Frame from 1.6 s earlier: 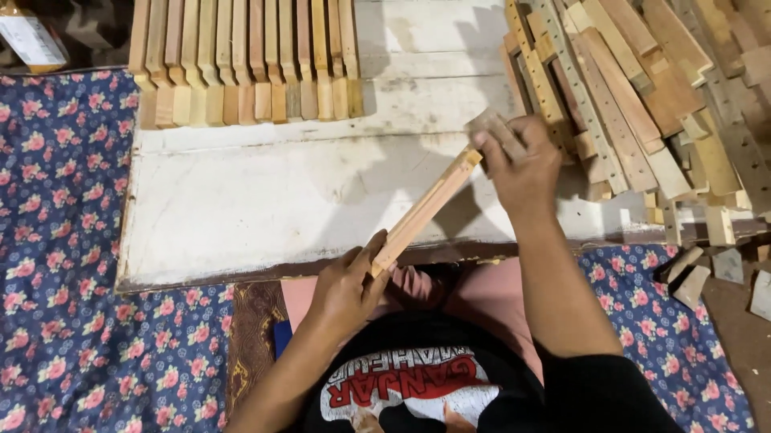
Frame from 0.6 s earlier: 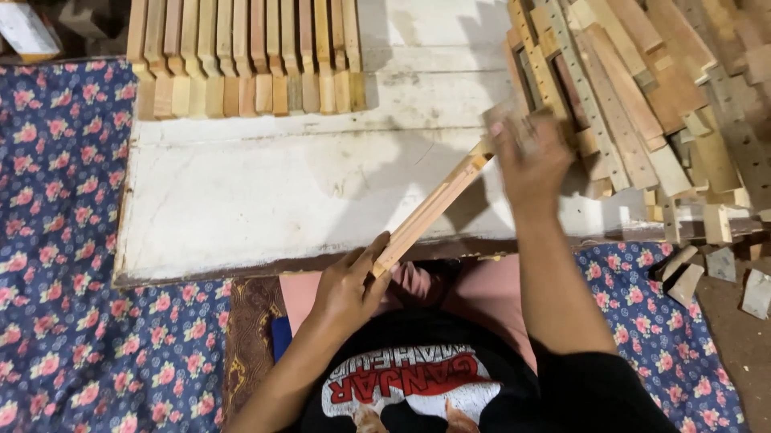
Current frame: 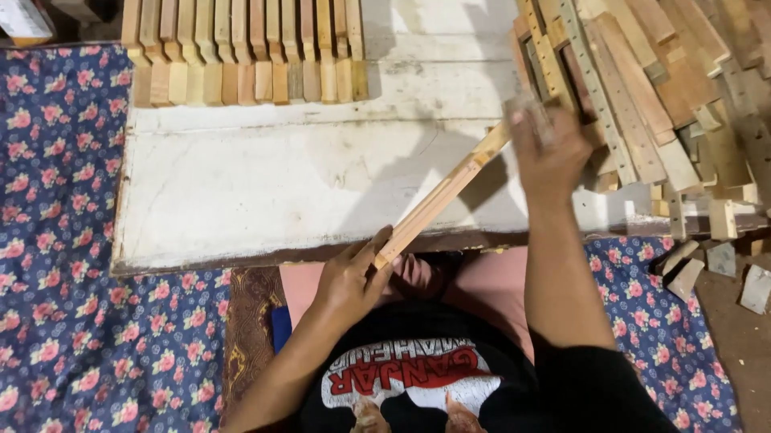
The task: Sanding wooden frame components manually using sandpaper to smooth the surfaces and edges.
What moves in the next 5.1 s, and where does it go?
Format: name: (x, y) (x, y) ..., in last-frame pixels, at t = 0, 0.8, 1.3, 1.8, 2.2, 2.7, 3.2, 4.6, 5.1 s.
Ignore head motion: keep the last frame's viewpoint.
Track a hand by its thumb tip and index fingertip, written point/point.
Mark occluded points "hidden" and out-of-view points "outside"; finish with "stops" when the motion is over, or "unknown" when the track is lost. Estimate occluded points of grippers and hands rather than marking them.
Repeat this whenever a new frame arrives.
folded sandpaper piece: (528, 123) (524, 133) (496, 153) (497, 157) (503, 156) (497, 148) (535, 139) (456, 144) (450, 146)
pinkish slotted wooden frame piece: (442, 194) (440, 202) (444, 203) (442, 199) (447, 198) (456, 211) (411, 176) (418, 214) (416, 217)
left hand: (393, 261)/(389, 229) (401, 264)/(394, 227) (405, 263)/(399, 230) (405, 261)/(398, 225) (407, 259)/(400, 225) (416, 265)/(414, 232) (322, 235)/(336, 191) (406, 243)/(417, 216) (405, 242)/(418, 220)
right hand: (511, 113)/(533, 119) (511, 128)/(532, 138) (475, 150)/(499, 153) (480, 155)/(502, 156) (485, 158)/(512, 157) (483, 143)/(510, 148) (539, 133)/(530, 155) (448, 142)/(471, 143) (449, 147)/(469, 144)

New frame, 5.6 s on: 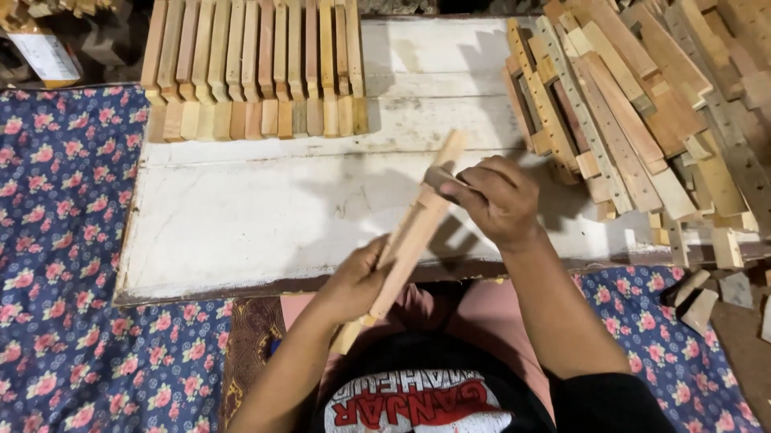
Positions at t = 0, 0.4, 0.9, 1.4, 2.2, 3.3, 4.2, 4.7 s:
folded sandpaper piece: (443, 182) (441, 158) (468, 125) (458, 127) (455, 134) (410, 199) (437, 199) (411, 223)
pinkish slotted wooden frame piece: (407, 244) (408, 243) (412, 242) (427, 220) (435, 215) (420, 171) (430, 177) (435, 174)
left hand: (394, 273)/(409, 250) (396, 264)/(412, 248) (396, 275)/(413, 247) (394, 265)/(411, 246) (406, 252)/(397, 236) (402, 256)/(397, 209) (402, 265)/(395, 232) (405, 264)/(394, 234)
right hand: (445, 182)/(462, 179) (438, 159)/(457, 159) (467, 130)/(483, 127) (457, 128)/(472, 129) (455, 124)/(488, 140) (404, 196)/(418, 205) (444, 192)/(452, 204) (398, 224)/(431, 233)

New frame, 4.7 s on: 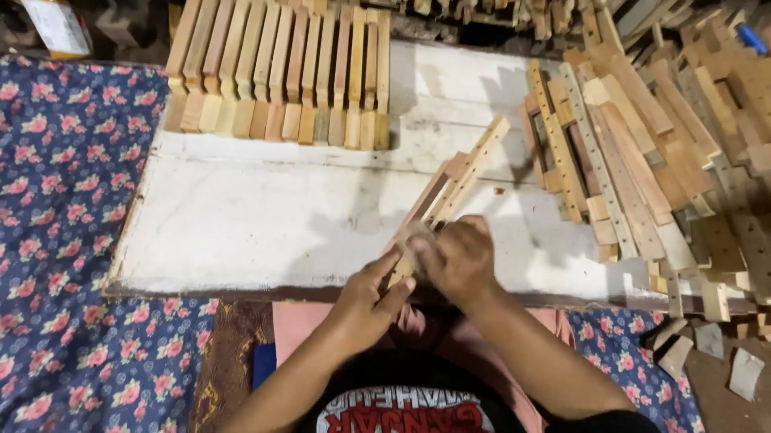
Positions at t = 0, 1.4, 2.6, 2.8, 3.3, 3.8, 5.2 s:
folded sandpaper piece: (417, 241) (511, 148) (472, 237) (433, 216) (451, 154) (466, 116) (462, 148)
pinkish slotted wooden frame piece: (448, 195) (440, 218) (433, 166) (456, 206) (442, 210) (434, 224) (418, 254)
left hand: (409, 284)/(399, 250) (388, 276)/(404, 248) (420, 250)/(409, 217) (444, 298)/(422, 249) (439, 305)/(413, 249) (417, 311)/(407, 253) (402, 312)/(417, 273)
right hand: (405, 240)/(435, 253) (512, 147)/(524, 140) (471, 231)/(479, 241) (435, 214)/(446, 206) (451, 152)/(467, 154) (467, 103)/(485, 126) (460, 148)/(477, 159)

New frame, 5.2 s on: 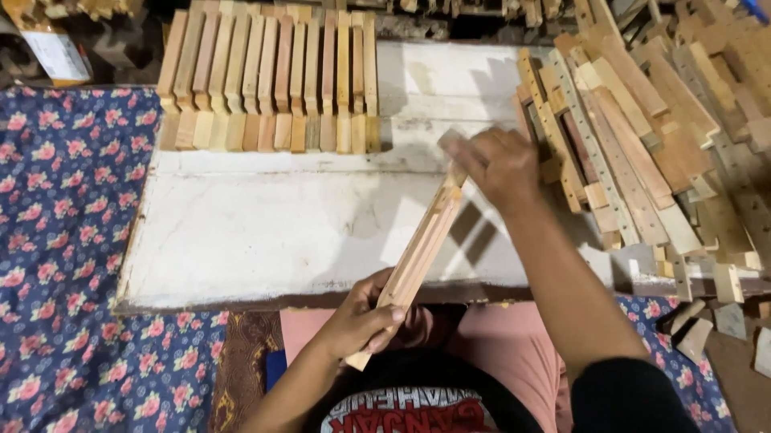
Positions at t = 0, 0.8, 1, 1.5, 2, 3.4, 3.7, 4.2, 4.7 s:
folded sandpaper piece: (457, 147) (484, 141) (466, 159) (479, 158) (475, 189) (527, 178) (462, 198) (466, 199) (468, 232)
pinkish slotted wooden frame piece: (417, 255) (422, 251) (418, 258) (417, 261) (422, 242) (452, 205) (458, 201) (451, 212) (431, 208)
left hand: (403, 313)/(416, 274) (400, 299)/(420, 288) (401, 289)/(426, 266) (372, 273)/(407, 283) (403, 270)/(435, 251) (422, 285)/(415, 264) (417, 286)/(401, 261) (420, 289)/(404, 266) (417, 274)/(410, 290)
right hand: (454, 147)/(473, 157) (480, 142)/(500, 153) (460, 159)/(480, 171) (473, 156)/(493, 169) (458, 184)/(473, 171) (524, 168)/(532, 157) (464, 198)/(485, 190) (463, 207)/(471, 203) (464, 232)/(474, 233)

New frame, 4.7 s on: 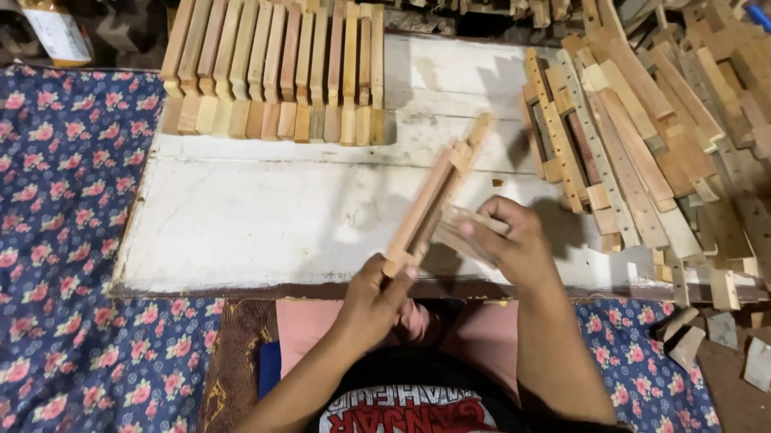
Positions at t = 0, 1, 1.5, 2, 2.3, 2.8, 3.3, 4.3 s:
folded sandpaper piece: (470, 229) (528, 148) (532, 145) (467, 149) hidden hidden hidden (543, 169)
pinkish slotted wooden frame piece: (435, 202) (447, 242) (452, 224) (444, 119) (433, 69) (398, 57) (394, 72) (394, 72)
pale slotted wooden frame piece: (599, 147) (599, 147) (599, 147) (599, 147) (599, 147) (599, 147) (599, 147) (498, 142)
left hand: (419, 268)/(411, 284) (407, 289)/(411, 308) (412, 291)/(418, 294) (424, 230)/(414, 179) (424, 155)/(394, 116) (414, 159)/(389, 126) (412, 166)/(388, 131) (474, 261)/(454, 208)
right hand: (466, 229)/(476, 229) (535, 147)/(540, 131) (535, 155)/(544, 122) (430, 173)/(444, 173) (440, 81)/(444, 89) (401, 69)/(412, 75) (424, 72)/(433, 84) (493, 174)/(526, 174)

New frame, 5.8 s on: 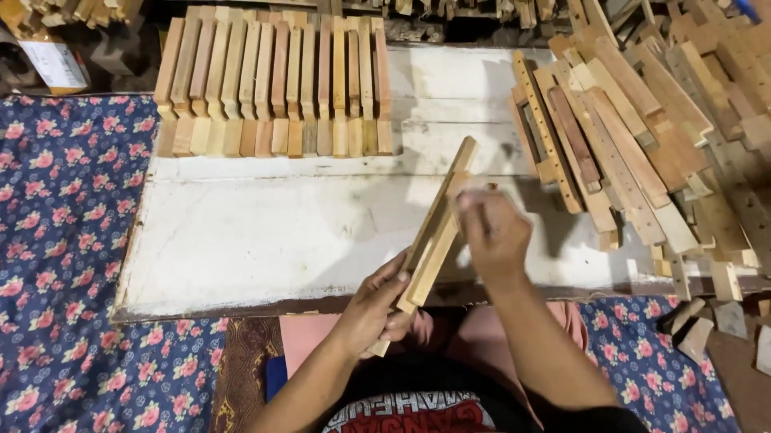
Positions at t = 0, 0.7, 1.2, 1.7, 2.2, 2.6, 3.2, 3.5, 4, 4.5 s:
folded sandpaper piece: (475, 196) (450, 218) (463, 197) (484, 213) (417, 262) (416, 255) (469, 203) (438, 237) (455, 194) (461, 204)
pale slotted wooden frame piece: (430, 241) (432, 240) (432, 241) (437, 240) (424, 231) (426, 226) (427, 238) (426, 233) (429, 221) (438, 203)
left hand: (405, 273)/(415, 248) (413, 276)/(420, 248) (410, 274)/(420, 247) (406, 275)/(418, 251) (396, 260)/(405, 239) (399, 259)/(407, 235) (404, 261)/(413, 241) (398, 261)/(409, 239) (410, 264)/(411, 230) (412, 282)/(405, 237)
right hand: (459, 198)/(461, 200) (439, 208)/(447, 217) (464, 192)/(461, 185) (470, 209)/(470, 212) (429, 259)/(426, 259) (427, 253)/(418, 254) (471, 194)/(468, 191) (446, 236)/(450, 226) (462, 193)/(463, 193) (467, 204)/(465, 202)

